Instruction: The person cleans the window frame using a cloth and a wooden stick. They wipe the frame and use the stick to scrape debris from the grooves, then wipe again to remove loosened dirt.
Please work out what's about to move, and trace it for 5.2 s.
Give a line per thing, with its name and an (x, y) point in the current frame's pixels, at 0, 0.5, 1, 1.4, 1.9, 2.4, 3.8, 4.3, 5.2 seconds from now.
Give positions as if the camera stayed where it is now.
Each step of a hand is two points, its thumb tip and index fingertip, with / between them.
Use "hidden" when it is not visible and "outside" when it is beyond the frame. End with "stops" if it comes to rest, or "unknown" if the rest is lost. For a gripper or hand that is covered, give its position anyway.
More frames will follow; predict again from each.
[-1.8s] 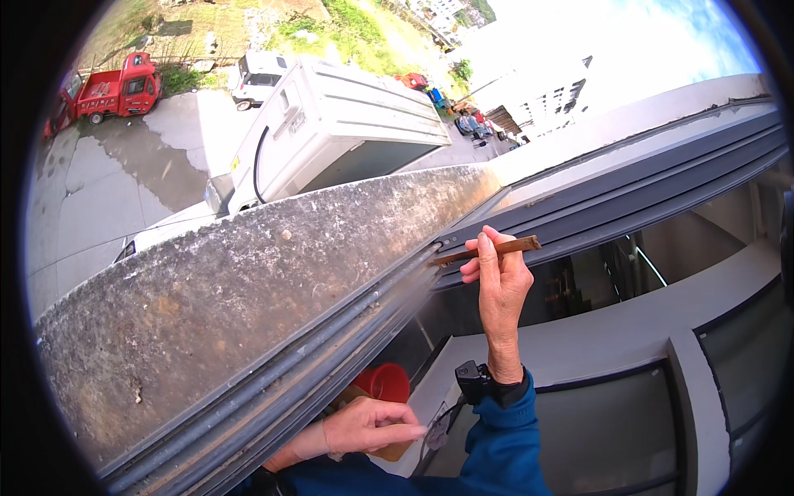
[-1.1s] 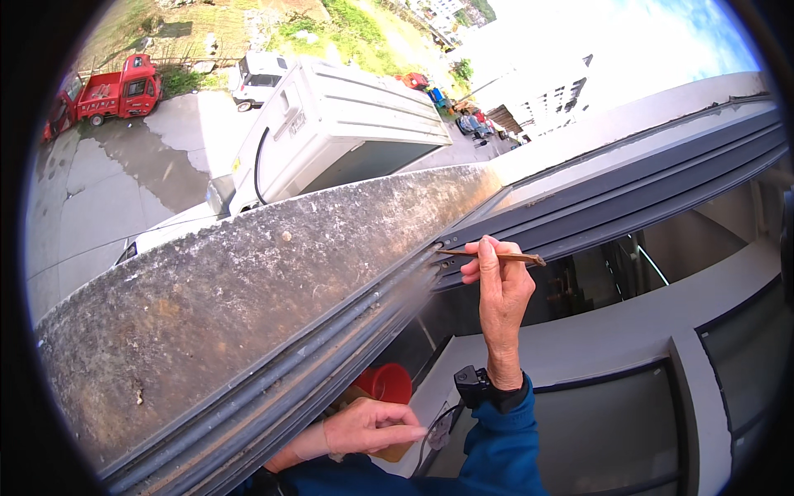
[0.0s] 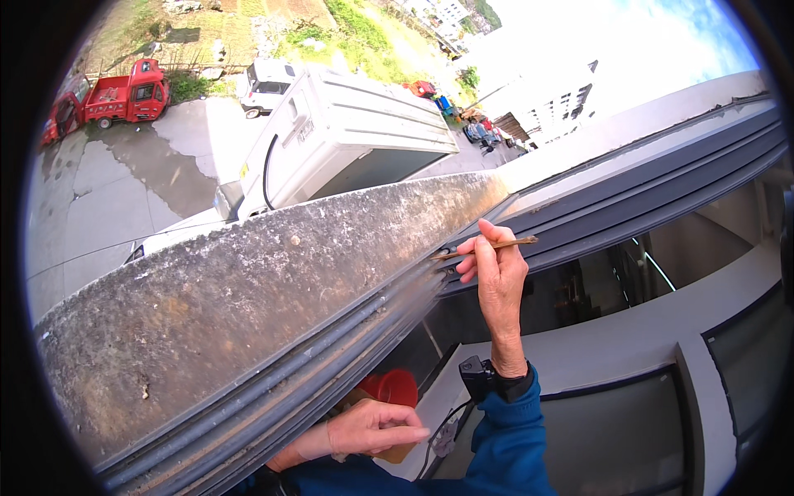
flat wooden stick: (486, 248) (474, 253) (481, 246) (488, 245) (489, 263) (488, 260) (487, 269) (479, 259) (498, 270)
right hand: (483, 238)/(478, 222) (468, 245)/(461, 231) (476, 239)/(470, 223) (489, 240)/(478, 221) (488, 260)/(477, 246) (486, 256)/(474, 244) (481, 264)/(472, 259) (473, 257)/(465, 251) (495, 266)/(487, 258)

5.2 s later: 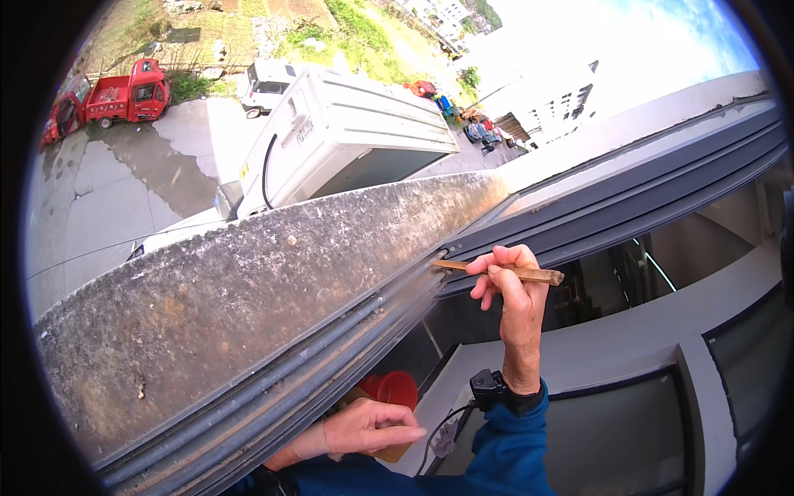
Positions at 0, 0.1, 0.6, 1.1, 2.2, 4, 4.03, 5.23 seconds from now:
flat wooden stick: (498, 270) (488, 277) (426, 320) (414, 289) (422, 270) (465, 225) (462, 225) (397, 281)
left hand: (420, 433)/(415, 442) (420, 434)/(415, 442) (416, 435)/(415, 442) (404, 432)/(404, 440) (401, 430)/(402, 437) (414, 433)/(412, 439) (414, 433)/(412, 440) (405, 430)/(403, 437)
right hand: (494, 267)/(487, 258) (486, 273)/(477, 265) (417, 308)/(413, 301) (392, 287)/(402, 291) (414, 274)/(414, 265) (457, 218)/(448, 213) (454, 217)/(446, 214) (381, 289)/(383, 281)

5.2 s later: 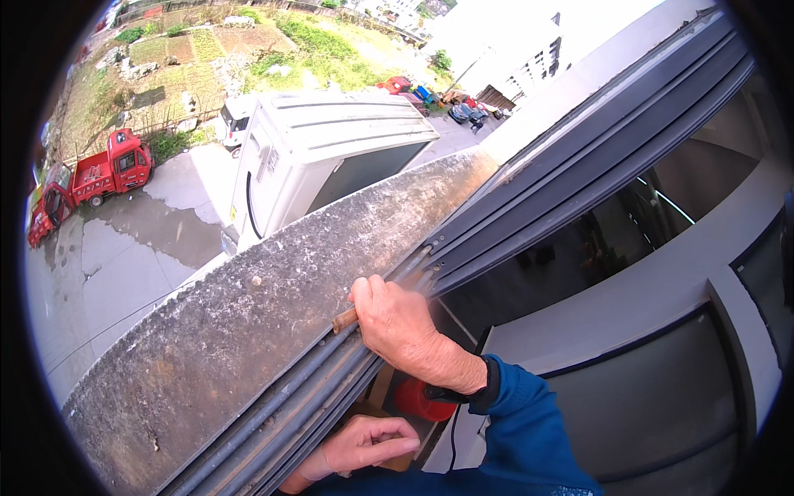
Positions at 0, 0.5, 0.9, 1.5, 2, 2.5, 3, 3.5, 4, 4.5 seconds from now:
flat wooden stick: (378, 293) (416, 265) (449, 228) (440, 204) (434, 201) (427, 201) (437, 195) (447, 196) (424, 206) (425, 209)
left hand: (415, 445)/(416, 451) (410, 443)/(413, 449) (415, 443)/(418, 450) (424, 445)/(422, 450) (428, 447)/(422, 452) stops
right hand: (364, 305)/(364, 297) (393, 282)/(394, 275) (426, 222)/(429, 218) (416, 190)/(420, 189) (408, 185)/(425, 197) (399, 186)/(416, 198) (421, 172)/(423, 186) (437, 195)/(432, 173) (412, 197)/(405, 183) (410, 200)/(409, 197)

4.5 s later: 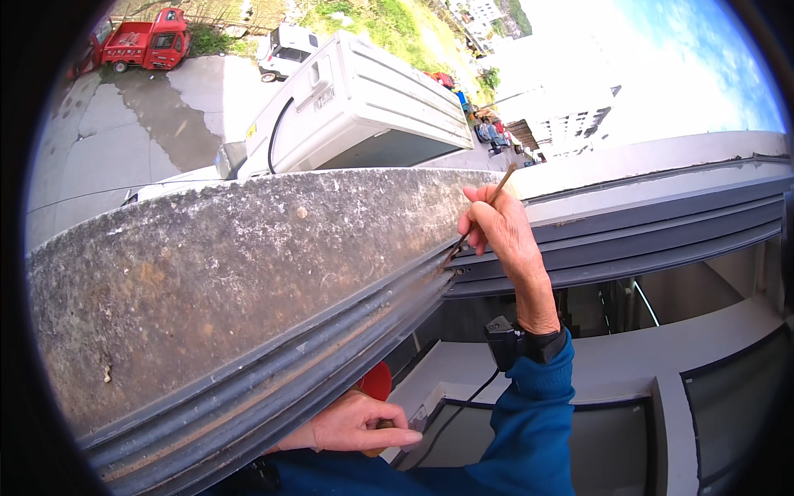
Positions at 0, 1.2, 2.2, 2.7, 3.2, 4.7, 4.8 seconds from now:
flat wooden stick: (481, 215) (493, 269) (510, 258) (514, 278) (524, 274) (482, 270) (476, 266)
left hand: (410, 442)/(400, 441) (409, 438)/(399, 440) (410, 436)/(397, 439) (408, 433)/(395, 436) (393, 416)/(382, 427) (423, 433)/(396, 438) (423, 434)/(395, 438)
right hand: (474, 201)/(468, 196) (486, 271)/(476, 268) (506, 251)/(495, 250) (510, 273)/(500, 271) (516, 271)/(507, 267) (505, 269)/(509, 264) (501, 262)/(503, 259)

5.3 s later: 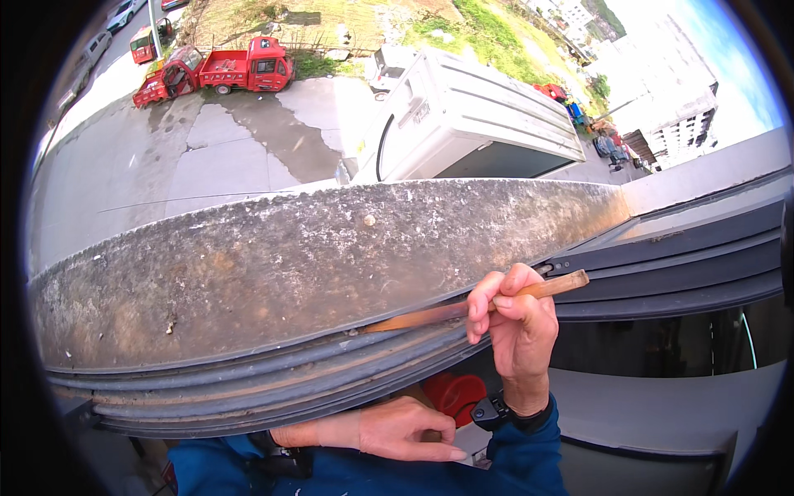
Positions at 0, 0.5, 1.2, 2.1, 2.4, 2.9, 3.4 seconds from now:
flat wooden stick: (474, 306) (562, 300) (515, 362) (522, 292) (506, 295) (536, 300) (523, 292)
right hand: (507, 300)/(510, 290) (607, 293)/(590, 276) (480, 363)/(480, 340) (568, 270)/(539, 277) (550, 271)/(521, 277) (599, 287)/(597, 272) (572, 288)/(566, 273)

